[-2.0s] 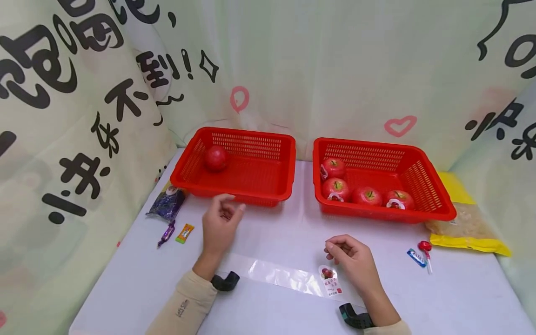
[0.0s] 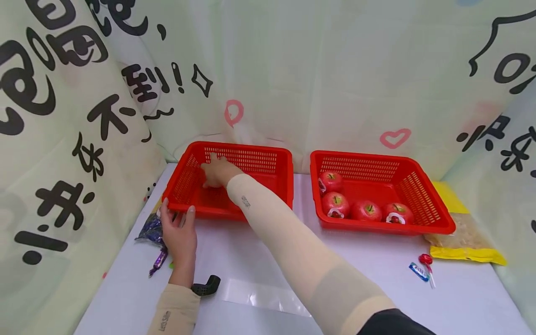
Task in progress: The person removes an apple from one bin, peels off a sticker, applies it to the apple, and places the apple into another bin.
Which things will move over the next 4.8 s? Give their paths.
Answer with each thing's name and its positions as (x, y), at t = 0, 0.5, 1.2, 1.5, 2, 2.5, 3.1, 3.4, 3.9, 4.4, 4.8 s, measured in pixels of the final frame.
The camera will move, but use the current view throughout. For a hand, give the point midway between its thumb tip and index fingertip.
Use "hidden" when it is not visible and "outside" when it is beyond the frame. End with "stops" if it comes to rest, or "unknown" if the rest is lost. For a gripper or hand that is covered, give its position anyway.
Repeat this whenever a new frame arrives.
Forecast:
red apple: (212, 175) (229, 181) (314, 255) (306, 252) (302, 256) stops
glossy sticker backing strip: (283, 300) (283, 300) (283, 300) (283, 300) (283, 300) (283, 300) (283, 300) (298, 301) (299, 302) (295, 302) (296, 308)
left hand: (187, 200) (189, 200) (187, 199) (187, 199) (188, 199) (220, 206) (297, 295) (302, 295) (292, 296) (291, 293) (292, 301)
right hand: (212, 176) (231, 181) (314, 249) (309, 250) (305, 254) (341, 258) (331, 282) (333, 288) (334, 288) (332, 284) (327, 291)

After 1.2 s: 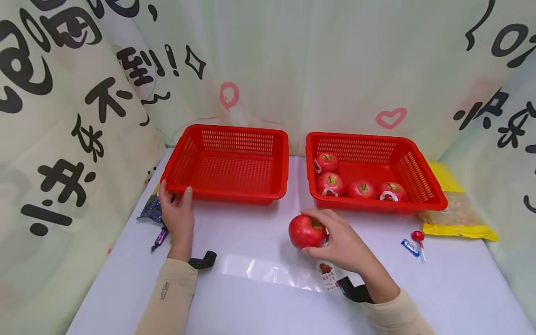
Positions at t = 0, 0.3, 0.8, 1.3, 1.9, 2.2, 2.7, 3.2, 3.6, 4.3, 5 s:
red apple: (307, 233) (300, 232) (296, 235) stops
white and red fruit sticker: (327, 274) (327, 274) (327, 274) (327, 274) (327, 274) (327, 274) (327, 275) (322, 277) (323, 283) (326, 282) (332, 259)
left hand: (185, 182) (185, 182) (186, 182) (215, 187) (291, 271) (296, 271) (286, 272) (285, 270) (286, 276) (290, 276) (293, 259)
right hand: (306, 227) (303, 230) (299, 233) (333, 237) (324, 259) (326, 266) (326, 265) (325, 261) (320, 268) (335, 269) (346, 246)

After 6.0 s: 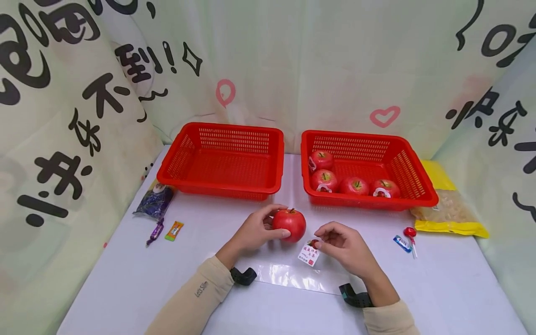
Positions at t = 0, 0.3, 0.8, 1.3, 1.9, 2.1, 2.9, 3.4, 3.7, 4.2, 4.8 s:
red apple: (289, 225) (289, 224) (288, 223) (290, 223) (290, 223) (289, 223) (289, 222) (293, 226) (317, 224) (335, 226) (358, 154)
white and red fruit sticker: (311, 251) (300, 239) (295, 230) (295, 229) (289, 230) (288, 230) (291, 221) (298, 226) (322, 225) (344, 229) (352, 160)
left hand: (295, 218) (296, 217) (295, 218) (295, 218) (295, 214) (295, 214) (295, 217) (300, 220) (311, 192) (319, 181) (319, 181)
right hand: (320, 238) (310, 227) (301, 218) (306, 215) (303, 218) (303, 217) (304, 219) (308, 220) (328, 217) (348, 217) (357, 155)

